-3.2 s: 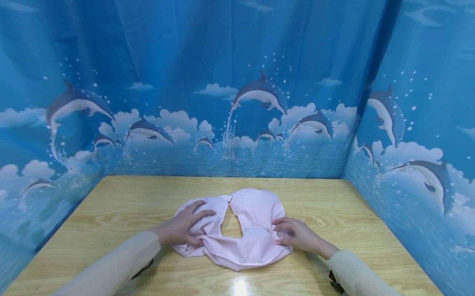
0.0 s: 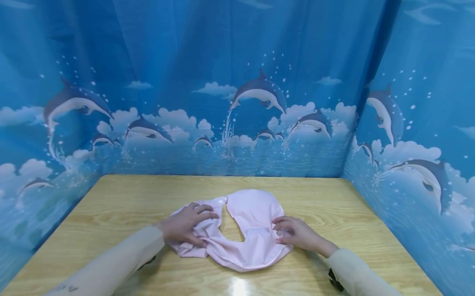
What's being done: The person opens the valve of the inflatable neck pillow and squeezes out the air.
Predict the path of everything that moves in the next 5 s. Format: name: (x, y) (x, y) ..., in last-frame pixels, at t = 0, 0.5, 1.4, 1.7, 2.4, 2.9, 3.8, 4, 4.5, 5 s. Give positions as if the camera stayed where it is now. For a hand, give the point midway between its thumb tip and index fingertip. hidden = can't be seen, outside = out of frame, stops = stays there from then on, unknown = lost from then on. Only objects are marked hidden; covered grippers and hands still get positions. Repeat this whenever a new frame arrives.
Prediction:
left hand: (212, 232) (211, 229) (211, 231) (213, 235) (217, 236) (216, 237) (224, 244) (224, 242) (228, 231) (233, 232)

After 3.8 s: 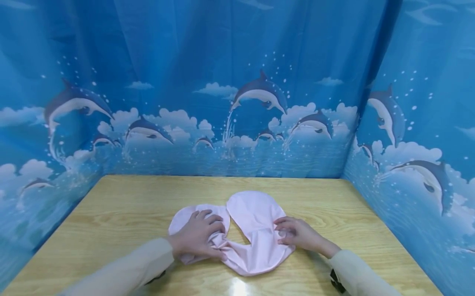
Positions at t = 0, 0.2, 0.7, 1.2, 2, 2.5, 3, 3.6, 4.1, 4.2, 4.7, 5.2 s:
left hand: (224, 245) (225, 243) (228, 232) (233, 233) (234, 233) (231, 236) (235, 231) (230, 233) (228, 235) (228, 236) (235, 236) (248, 248)

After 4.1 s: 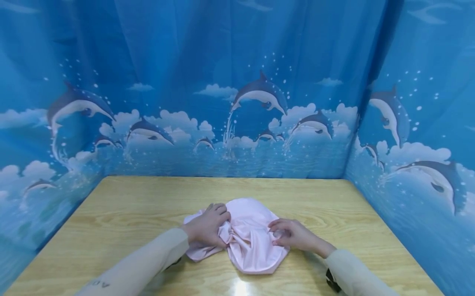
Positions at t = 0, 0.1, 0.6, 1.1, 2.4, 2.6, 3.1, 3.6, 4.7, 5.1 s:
left hand: (228, 236) (228, 236) (235, 236) (248, 248) (241, 246) (241, 247) (233, 243) (211, 230) (225, 237) (229, 243)

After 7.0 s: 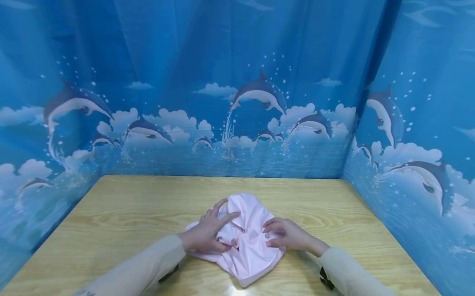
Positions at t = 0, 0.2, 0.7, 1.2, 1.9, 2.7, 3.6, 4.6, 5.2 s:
left hand: (235, 230) (235, 233) (233, 235) (232, 231) (229, 236) (230, 235) (234, 241) stops

